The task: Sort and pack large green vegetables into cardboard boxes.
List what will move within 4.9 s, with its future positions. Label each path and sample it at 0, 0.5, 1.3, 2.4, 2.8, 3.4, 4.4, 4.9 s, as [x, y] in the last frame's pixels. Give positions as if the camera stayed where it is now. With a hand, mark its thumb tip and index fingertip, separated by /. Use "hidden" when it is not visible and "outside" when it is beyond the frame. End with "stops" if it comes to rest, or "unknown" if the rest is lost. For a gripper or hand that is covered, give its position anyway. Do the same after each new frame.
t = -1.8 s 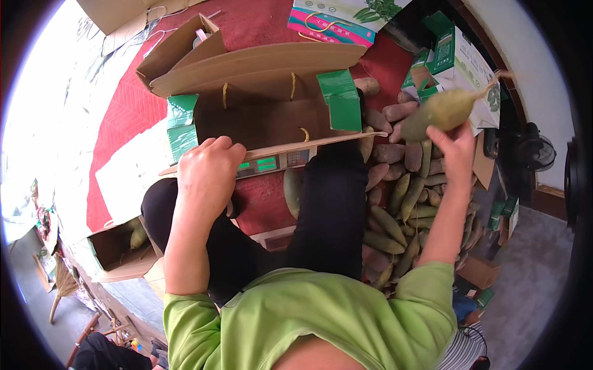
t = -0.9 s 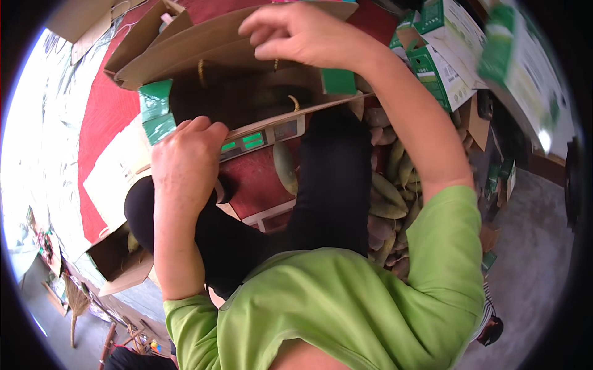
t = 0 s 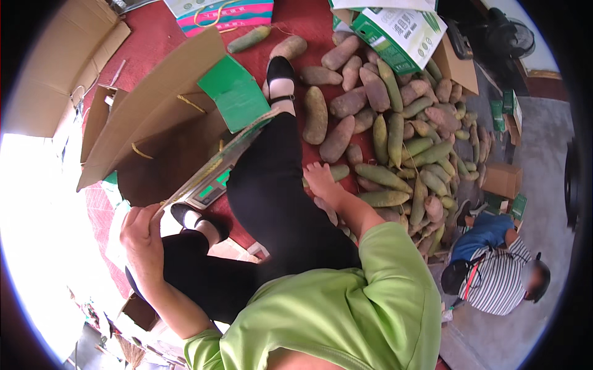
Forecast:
green and white cardboard radish box: [181, 139] [177, 136] [165, 157] [179, 133] [175, 138] [162, 158] [151, 166] [147, 168]
green radish: [332, 174] [324, 161] [165, 86] hidden [208, 122] stops
reddish-brown radish: [326, 209] [326, 209] [326, 209] [326, 209] [343, 210] [338, 187] [297, 47] [147, 170]
left hand: [157, 214]/[156, 208] [165, 215]/[164, 206] [166, 215]/[165, 209] [151, 207]/[149, 202] [157, 211]/[156, 204] [159, 217]/[159, 210] [173, 206]/[174, 198] [182, 207]/[182, 198]
right hand: [310, 182]/[304, 170] [323, 173]/[326, 154] [169, 119]/[142, 68] [334, 177]/[336, 168] [334, 187]/[339, 179] [336, 189]/[337, 188] [399, 49]/[398, 18] [163, 137]/[164, 117]

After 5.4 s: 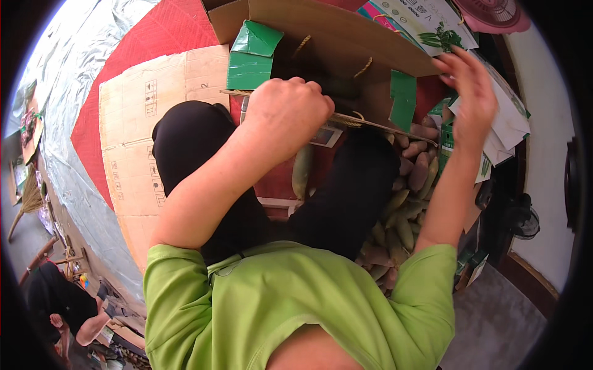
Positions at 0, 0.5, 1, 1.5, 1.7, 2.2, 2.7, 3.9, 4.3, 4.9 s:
green and white cardboard radish box: [324, 79] [332, 77] [356, 83] [355, 83] [356, 82] [349, 81] [343, 76] [329, 82] [336, 78] [343, 75]
reddish-brown radish: [312, 79] [309, 89] [306, 97] stops
green radish: hidden hidden hidden hidden hidden hidden [417, 181] [299, 71] stops
green radish: [302, 171] [302, 171] [302, 171] [302, 171] [302, 171] [302, 171] [302, 171] [302, 171] [302, 171] [301, 186]
left hand: [304, 113]/[308, 109] [302, 112]/[308, 106] [298, 110]/[303, 108] [293, 110]/[303, 103] [301, 112]/[306, 108] [296, 117]/[301, 115] [300, 111]/[301, 110] [296, 112]/[302, 109] [298, 111]/[304, 109] [301, 124]/[301, 122]
right hand: [460, 61]/[456, 48] [363, 178]/[364, 174] [335, 177]/[339, 170] [336, 193]/[342, 186] [337, 188]/[335, 177] [344, 200]/[346, 190] [408, 200]/[418, 186] [458, 113]/[455, 107] [371, 176]/[370, 168] [353, 182]/[359, 174]

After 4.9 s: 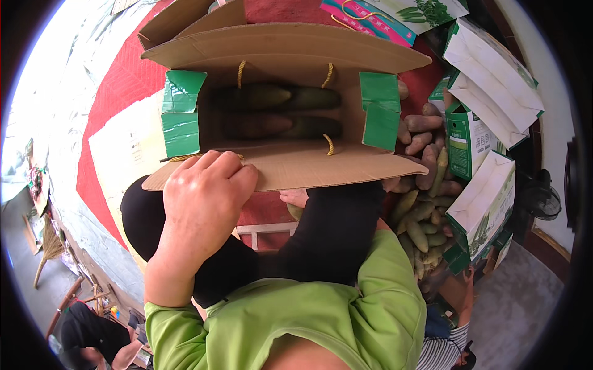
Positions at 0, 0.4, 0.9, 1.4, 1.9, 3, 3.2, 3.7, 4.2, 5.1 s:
green and white cardboard radish box: [281, 106] [280, 109] [277, 112] [282, 112] [290, 115] [312, 104] [300, 106] [287, 110] [277, 106] [282, 112]
green radish: [296, 207] [295, 209] [392, 195] [371, 49] [302, 115] stops
green radish: hidden hidden [385, 256] [385, 256] [385, 256] [385, 256] [385, 256] [423, 190] [458, 161] [278, 140]
left hand: [240, 186]/[238, 185] [237, 179]/[236, 179] [238, 167]/[239, 167] [245, 160]/[243, 156] [248, 162]/[242, 155] [240, 166]/[244, 158] [243, 173]/[243, 167] [237, 181]/[239, 176] [242, 171]/[246, 166] [245, 164]/[244, 157]
right hand: [353, 193]/[359, 182] [348, 209]/[357, 196] [387, 216]/[399, 201] [387, 135]/[407, 57] [385, 117]/[387, 84] [366, 226]/[374, 216] [367, 227]/[375, 215] [418, 192]/[439, 175] [406, 127]/[434, 40] [279, 88]/[274, 46]

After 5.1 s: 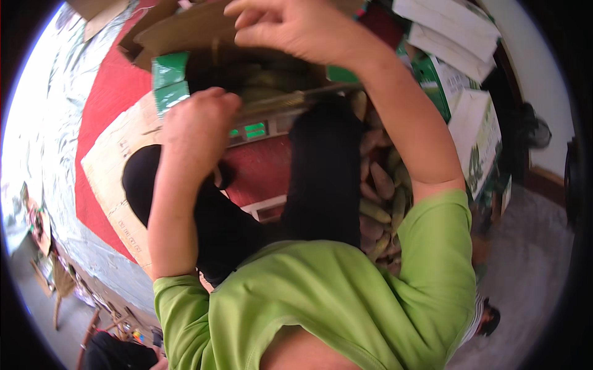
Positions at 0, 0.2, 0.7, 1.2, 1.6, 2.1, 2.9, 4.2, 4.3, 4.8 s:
green and white cardboard radish box: [255, 65] [271, 67] [290, 74] [290, 75] [268, 76] [257, 70] [250, 64] [246, 76] [245, 76] [252, 73]
long green radish: [373, 210] [373, 210] [373, 210] [373, 210] [368, 209] [365, 182] [431, 35] [265, 61] stops
left hand: [230, 113]/[229, 109] [233, 109]/[231, 101] [231, 107]/[224, 98] [241, 107]/[230, 97] [241, 112]/[229, 101] [232, 115]/[222, 105] [232, 113]/[227, 110] [238, 104]/[231, 96] stops
right hand: [247, 37]/[239, 13] [385, 67]/[378, 47] [376, 182]/[379, 175] [379, 219]/[380, 210] [374, 218]/[380, 207] [355, 183]/[365, 172] [468, 54]/[490, 17] [354, 162]/[352, 157] [337, 176]/[336, 170] [353, 151]/[352, 146]

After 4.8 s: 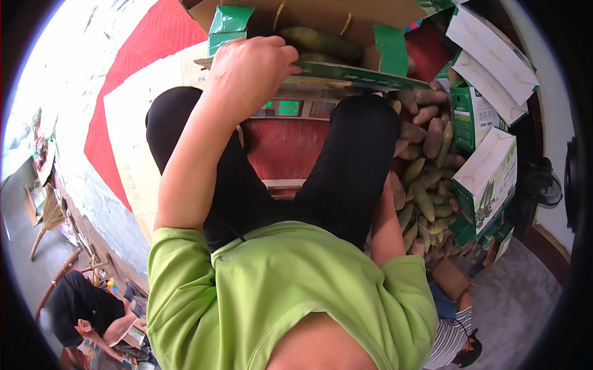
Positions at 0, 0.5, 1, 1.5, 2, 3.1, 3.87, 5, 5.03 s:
green and white cardboard radish box: [308, 44] [309, 33] [292, 35] [104, 60] [83, 221] [146, 283] stops
left hand: [290, 66]/[281, 62] [289, 72]/[286, 68] [271, 72]/[275, 68] [118, 100]/[116, 103] [100, 238]/[101, 239] [166, 196]/[165, 188] [221, 144]/[223, 138] [247, 140]/[248, 136] [247, 140]/[248, 136]
right hand: [374, 153]/[373, 148] [416, 21]/[425, 3] outside outside [100, 143]/[103, 134] [124, 127]/[130, 121] [449, 189]/[448, 186] [455, 227]/[458, 229] [456, 226]/[459, 227]

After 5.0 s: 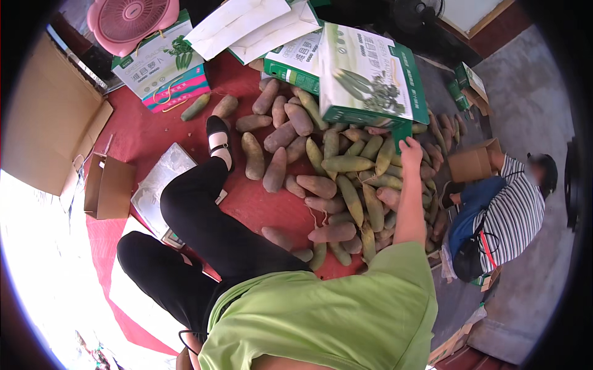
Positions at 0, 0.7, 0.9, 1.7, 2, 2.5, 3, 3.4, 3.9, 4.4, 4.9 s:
green and white cardboard radish box: [372, 77] [325, 118] [307, 120] [265, 95] [161, 95] [105, 199] [115, 194] [131, 189] [139, 180] stops
right hand: [400, 141]/[406, 137] [379, 145]/[376, 145] [347, 144]/[349, 138] [273, 47]/[285, 41] [141, 61]/[157, 48] [124, 209]/[126, 208] [136, 200]/[139, 199] [164, 171]/[165, 172] [211, 149]/[211, 148] [329, 201]/[329, 198] [350, 217]/[366, 211]

